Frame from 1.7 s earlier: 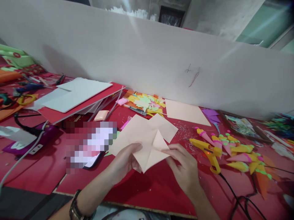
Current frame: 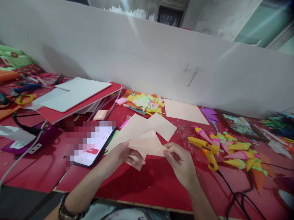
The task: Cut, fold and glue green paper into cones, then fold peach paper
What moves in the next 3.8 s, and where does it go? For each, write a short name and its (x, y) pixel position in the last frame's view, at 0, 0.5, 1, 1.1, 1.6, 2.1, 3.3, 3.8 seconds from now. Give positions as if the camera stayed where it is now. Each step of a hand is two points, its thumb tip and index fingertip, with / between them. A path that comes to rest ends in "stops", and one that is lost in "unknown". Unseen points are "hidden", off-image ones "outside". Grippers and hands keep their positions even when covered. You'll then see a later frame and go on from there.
creased peach paper square: (148, 145) (147, 140) (151, 134) (151, 134) (151, 135) (152, 138) (149, 135) (152, 142)
left hand: (133, 143)/(144, 149) (143, 143)/(139, 156) (148, 139)/(143, 149) (148, 139)/(142, 147) (151, 141)/(152, 138) (151, 144)/(153, 140) (149, 142)/(150, 148) (149, 145)/(151, 147)
right hand: (165, 153)/(166, 160) (165, 147)/(167, 139) (155, 140)/(152, 148) (155, 140)/(152, 147) (151, 141)/(149, 140) (151, 143)/(148, 139) (151, 141)/(150, 142) (149, 147)/(149, 141)

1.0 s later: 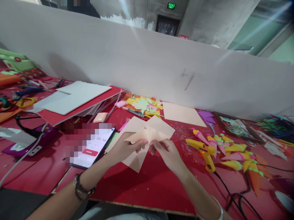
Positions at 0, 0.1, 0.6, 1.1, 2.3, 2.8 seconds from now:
creased peach paper square: (149, 136) (150, 135) (150, 137) (151, 140) (148, 137) (151, 143)
left hand: (147, 140)/(141, 150) (147, 140)/(141, 148) (150, 142)/(151, 140) (149, 145)/(151, 141) (148, 144)/(148, 150) (148, 146)/(150, 149)
right hand: (154, 141)/(151, 149) (154, 141)/(151, 148) (150, 142)/(148, 141) (149, 144)/(147, 141) (150, 143)/(149, 143) (148, 148)/(148, 143)

